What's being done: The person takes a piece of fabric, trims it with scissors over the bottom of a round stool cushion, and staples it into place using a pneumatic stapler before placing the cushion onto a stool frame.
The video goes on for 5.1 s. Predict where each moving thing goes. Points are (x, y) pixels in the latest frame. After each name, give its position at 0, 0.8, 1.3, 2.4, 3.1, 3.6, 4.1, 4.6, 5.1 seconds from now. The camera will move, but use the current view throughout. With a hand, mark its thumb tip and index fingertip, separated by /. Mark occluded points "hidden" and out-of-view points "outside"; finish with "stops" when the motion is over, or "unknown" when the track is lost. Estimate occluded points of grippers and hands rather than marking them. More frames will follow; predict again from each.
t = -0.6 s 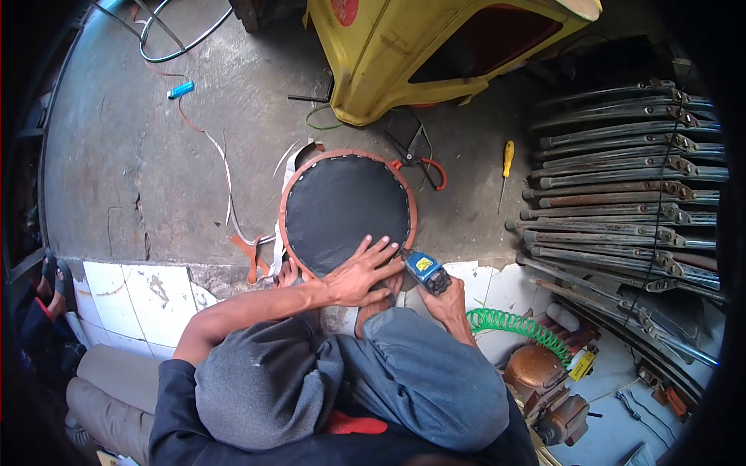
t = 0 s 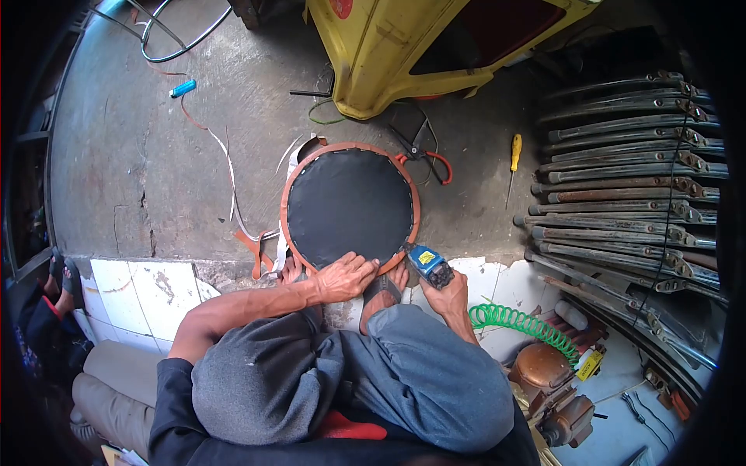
round brown stool cushion with black underside: (350, 210) (351, 209) (351, 223) (344, 226) (346, 227) (344, 225) (343, 226) (345, 224) (346, 204)
blue pneumatic stapler: (430, 266) (403, 282) (429, 277) (421, 279) (411, 295) (413, 289) (408, 294) (403, 289) (427, 277)
left hand: (361, 281)/(376, 262) (365, 283)/(377, 269) (294, 203)/(281, 205) (372, 291)/(377, 282) (368, 296)/(380, 280) (361, 291)/(368, 278) (358, 306)/(370, 291) (361, 298)/(375, 283) (362, 271)/(364, 255)
right hand: (422, 278)/(431, 273) (397, 299)/(409, 292) (415, 288)/(423, 286) (411, 292)/(421, 281) (406, 310)/(414, 290) (405, 306)/(413, 291) (405, 309)/(414, 294) (403, 309)/(411, 297) (415, 292)/(425, 286)

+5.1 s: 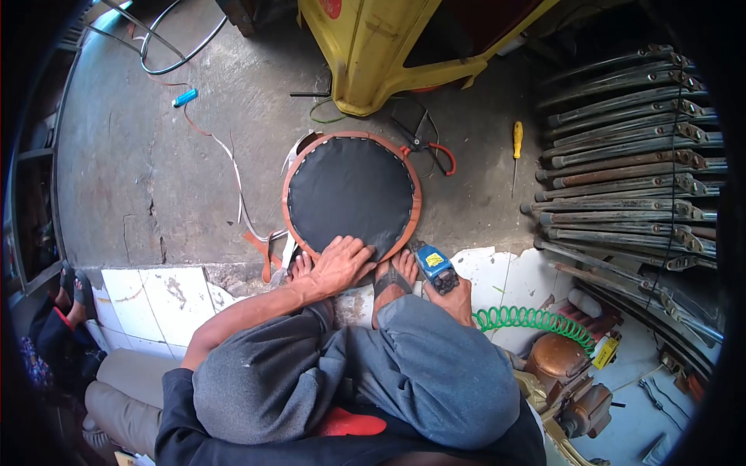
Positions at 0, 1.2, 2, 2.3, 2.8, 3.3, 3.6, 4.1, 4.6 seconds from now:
round brown stool cushion with black underside: (351, 199) (351, 197) (352, 196) (353, 195) (355, 195) (352, 197) (329, 176) (222, 155) (179, 107)
blue pneumatic stapler: (436, 268) (410, 272) (416, 277) (412, 277) (414, 276) (447, 265) (462, 259) hidden hidden
chrome stool frame: (170, 29) (170, 29) (170, 29) (170, 29) (170, 29) (170, 29) (170, 29) (170, 29) outside
left hand: (371, 264)/(372, 249) (366, 277)/(377, 257) (348, 267)/(377, 258) (349, 268)/(382, 262) (353, 269)/(384, 260) (352, 273)/(382, 260) (315, 239)/(339, 199) (129, 256)/(120, 179) unknown
right hand: (424, 283)/(434, 277) (405, 290)/(416, 286) (408, 295)/(421, 292) (405, 295)/(418, 290) (408, 291)/(419, 287) (436, 282)/(445, 273) (407, 266)/(417, 242) (365, 203)/(344, 141) (285, 98)/(273, 84)

